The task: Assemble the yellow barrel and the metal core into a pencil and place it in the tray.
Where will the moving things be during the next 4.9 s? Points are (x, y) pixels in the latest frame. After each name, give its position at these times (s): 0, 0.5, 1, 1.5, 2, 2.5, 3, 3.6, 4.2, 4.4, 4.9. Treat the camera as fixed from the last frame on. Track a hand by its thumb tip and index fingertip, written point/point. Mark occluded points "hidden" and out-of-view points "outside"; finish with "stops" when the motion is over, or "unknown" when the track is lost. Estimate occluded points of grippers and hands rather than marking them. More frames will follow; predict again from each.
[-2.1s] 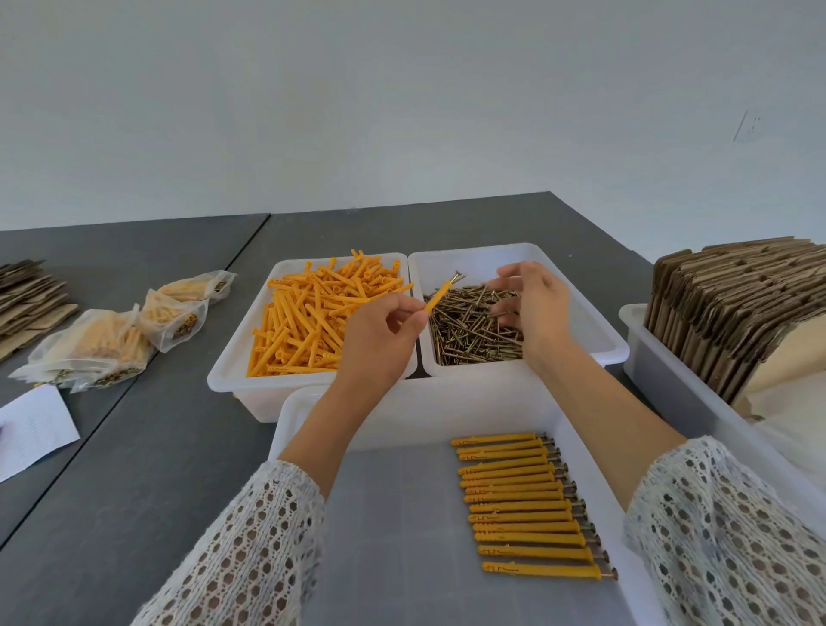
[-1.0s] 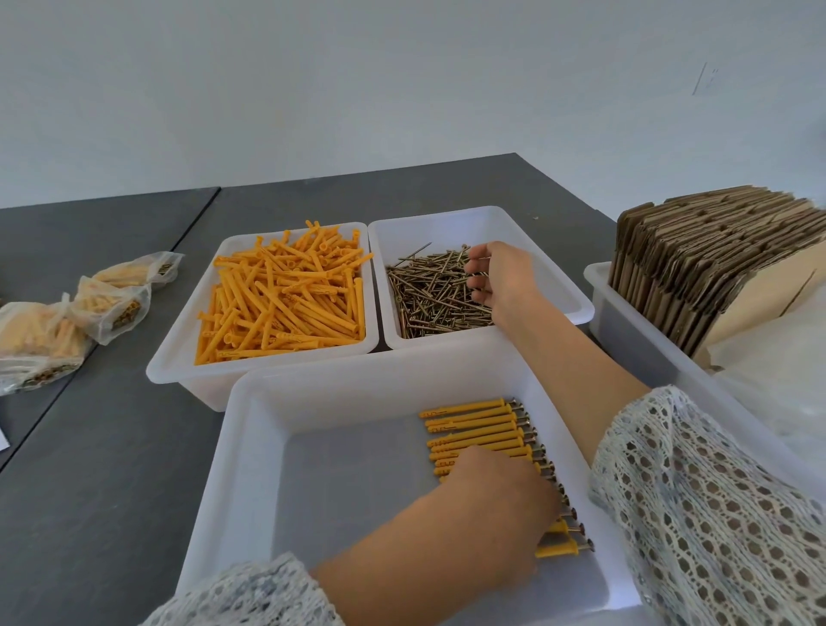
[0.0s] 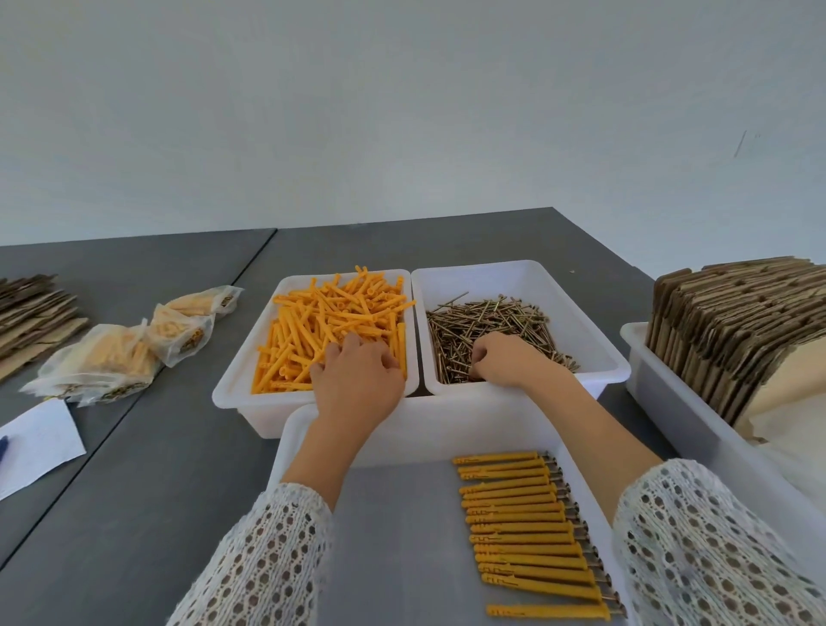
yellow plastic barrel: hidden (403, 330) (415, 329) (424, 335) (425, 335) (498, 453) outside (551, 623) stops
metal screw core: hidden (470, 308) (481, 297) (474, 306) (441, 327) (516, 448) outside stops
left hand: (385, 365)/(393, 365) (398, 334)/(393, 358) (410, 326)/(410, 337) (415, 333)/(423, 329) (417, 333)/(424, 343) (559, 528)/(553, 536) (590, 600)/(584, 581) (590, 499)/(553, 502) (375, 366)/(393, 367) (375, 370)/(392, 373) (373, 355)/(370, 353)
right hand: (480, 368)/(485, 372) (472, 318)/(470, 330) (476, 305)/(465, 311) (468, 309)/(468, 305) (440, 311)/(427, 329) (527, 306)/(501, 313) (520, 313)/(496, 316) (516, 311)/(495, 318) (469, 367)/(480, 362) (492, 350)/(489, 356) (521, 325)/(509, 315)

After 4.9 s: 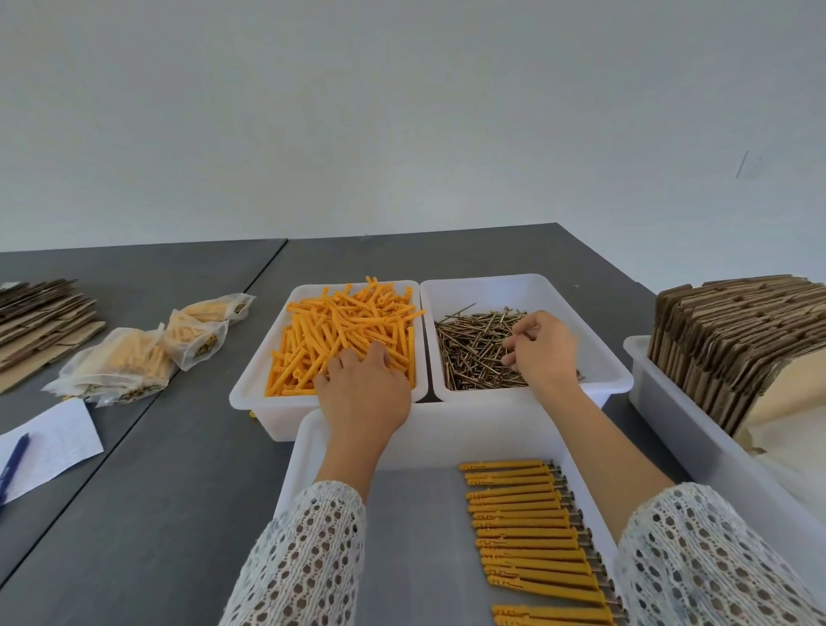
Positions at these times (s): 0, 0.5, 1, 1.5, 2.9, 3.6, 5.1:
yellow plastic barrel: hidden hidden (395, 351) (413, 342) (488, 328) outside hidden
metal screw core: (519, 333) (512, 338) (506, 316) (481, 319) (507, 307) outside hidden
left hand: (383, 362)/(381, 360) (382, 358)/(387, 350) (376, 356)/(395, 331) (405, 346)/(408, 341) (482, 339)/(482, 339) (584, 625)/(568, 600) unknown
right hand: (527, 336)/(516, 326) (517, 337)/(505, 346) (509, 312)/(500, 326) (504, 301)/(483, 313) (562, 302)/(526, 318) (560, 315)/(532, 322) unknown

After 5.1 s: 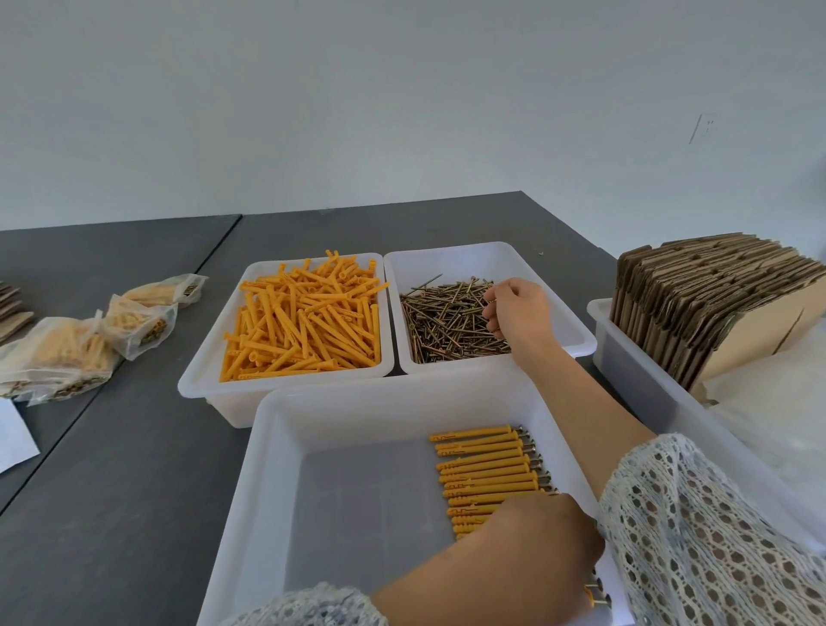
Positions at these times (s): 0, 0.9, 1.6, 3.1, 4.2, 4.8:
yellow plastic barrel: hidden hidden hidden (401, 324) (464, 404) (518, 616)
metal screw core: hidden hidden hidden (460, 302) (504, 356) (552, 484)

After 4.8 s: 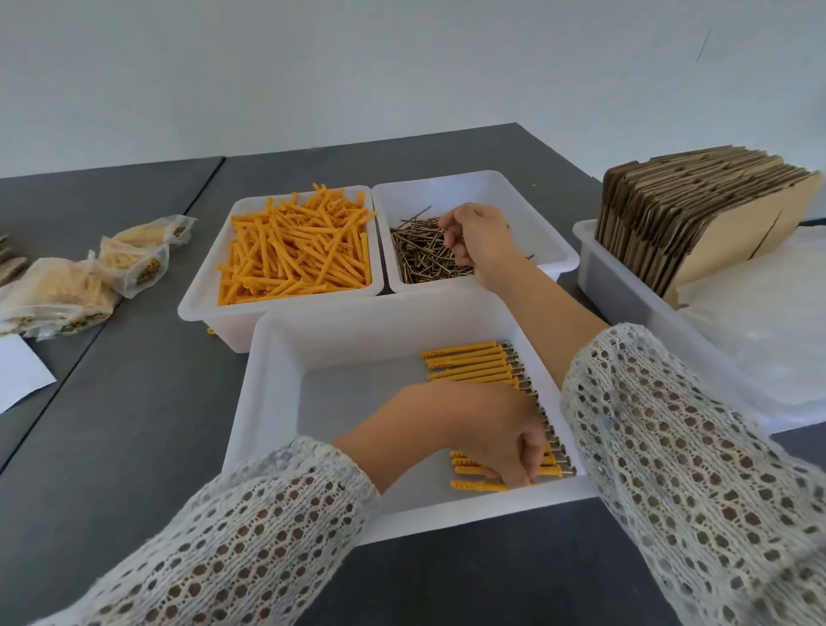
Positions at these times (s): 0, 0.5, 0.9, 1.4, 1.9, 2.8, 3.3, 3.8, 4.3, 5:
metal screw core: (530, 381) (569, 481) stops
yellow plastic barrel: hidden hidden hidden hidden (374, 232) (361, 222) (372, 219) (384, 243) stops
metal screw core: hidden hidden hidden hidden (435, 214) (442, 216) (439, 213) (416, 227) (413, 223) (400, 234)
left hand: (521, 474)/(526, 474) (482, 290)/(480, 304) (355, 271)/(346, 261) (346, 261)/(353, 258) (358, 247)/(367, 237) (366, 236)/(362, 234) (365, 218)/(357, 239) (378, 233)/(368, 253) (378, 236)/(365, 262) (386, 236)/(382, 263)
right hand: (465, 222)/(443, 230) (454, 223)/(433, 237) (427, 260)/(441, 270) (440, 257)/(443, 268) (472, 213)/(445, 211) (476, 214)/(451, 208) (467, 215)/(445, 206) (454, 214)/(430, 216) (447, 212)/(424, 215) (414, 220)/(394, 236)

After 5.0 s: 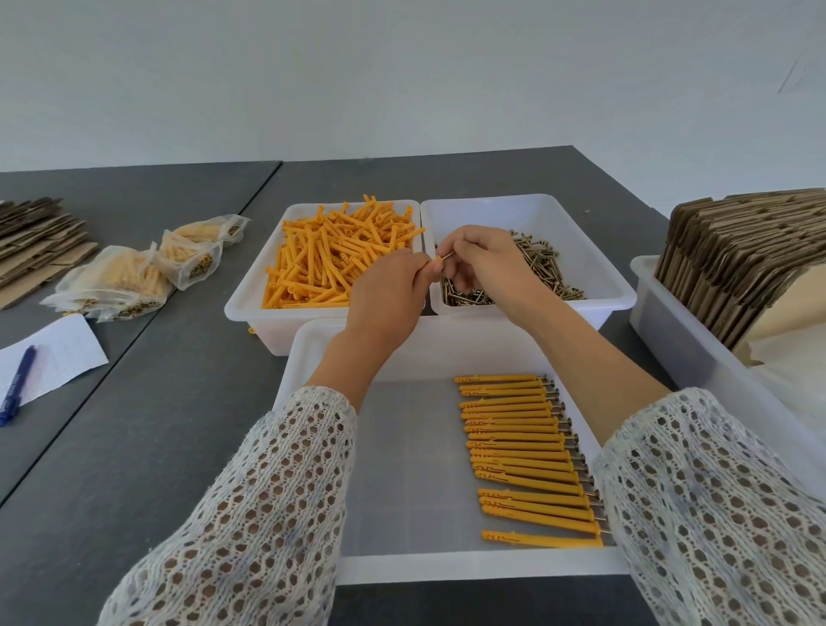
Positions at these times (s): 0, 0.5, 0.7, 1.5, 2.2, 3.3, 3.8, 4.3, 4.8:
yellow plastic barrel: (435, 262) (567, 411) (593, 534) (525, 553) stops
metal screw core: (448, 254) (587, 409) (625, 529) hidden hidden hidden hidden hidden hidden
yellow plastic barrel: hidden hidden hidden hidden (381, 268) (477, 253) (534, 531) stops
metal screw core: hidden hidden hidden hidden (489, 243) (489, 245) (602, 539) hidden hidden
left hand: (433, 256)/(425, 282) (568, 411)/(549, 426) (597, 513)/(580, 513) (389, 285)/(395, 287) (371, 263)/(382, 274) (478, 249)/(475, 271) (553, 361)/(560, 375) (380, 285)/(382, 280) (366, 278)/(388, 260)
right hand: (463, 241)/(441, 256) (552, 238)/(525, 239) (545, 240)/(517, 241) (476, 294)/(475, 294) (501, 237)/(486, 242) (552, 203)/(503, 225) (548, 240)/(521, 242) (498, 293)/(503, 298) (502, 250)/(499, 241)

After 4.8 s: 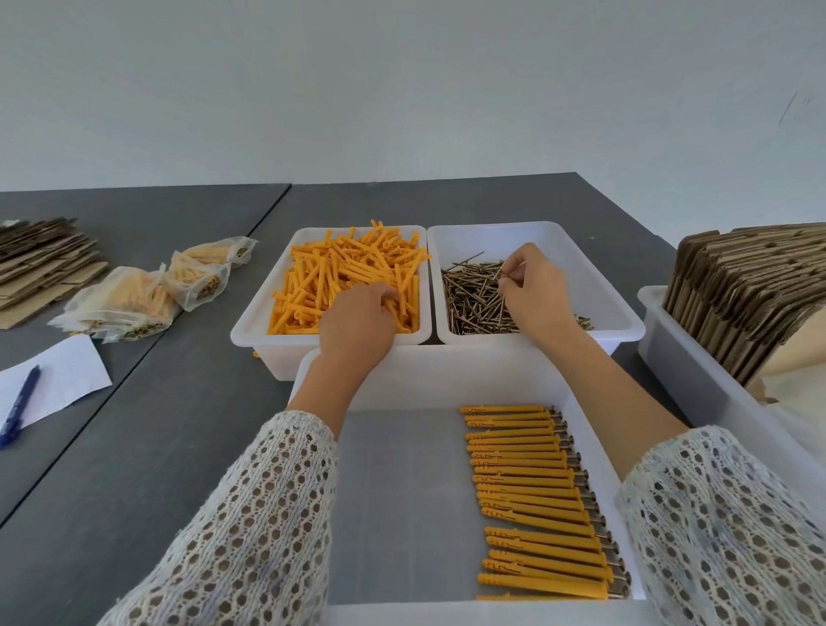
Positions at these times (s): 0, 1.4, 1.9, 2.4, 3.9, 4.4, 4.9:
yellow plastic barrel: (390, 303) (414, 266) (421, 283) (425, 290) (550, 577) stops
metal screw core: hidden hidden (476, 286) (480, 265) (623, 581) stops
left hand: (372, 304)/(394, 286) (398, 292)/(413, 286) (411, 289)/(419, 279) (414, 291)/(422, 290) (504, 313)/(506, 331) (402, 311)/(394, 303) (409, 288)/(408, 289)
right hand: (509, 279)/(505, 270) (479, 319)/(472, 325) (497, 286)/(471, 283) (508, 247)/(485, 258) (526, 278)/(513, 291) (478, 321)/(483, 325) (505, 265)/(506, 292)

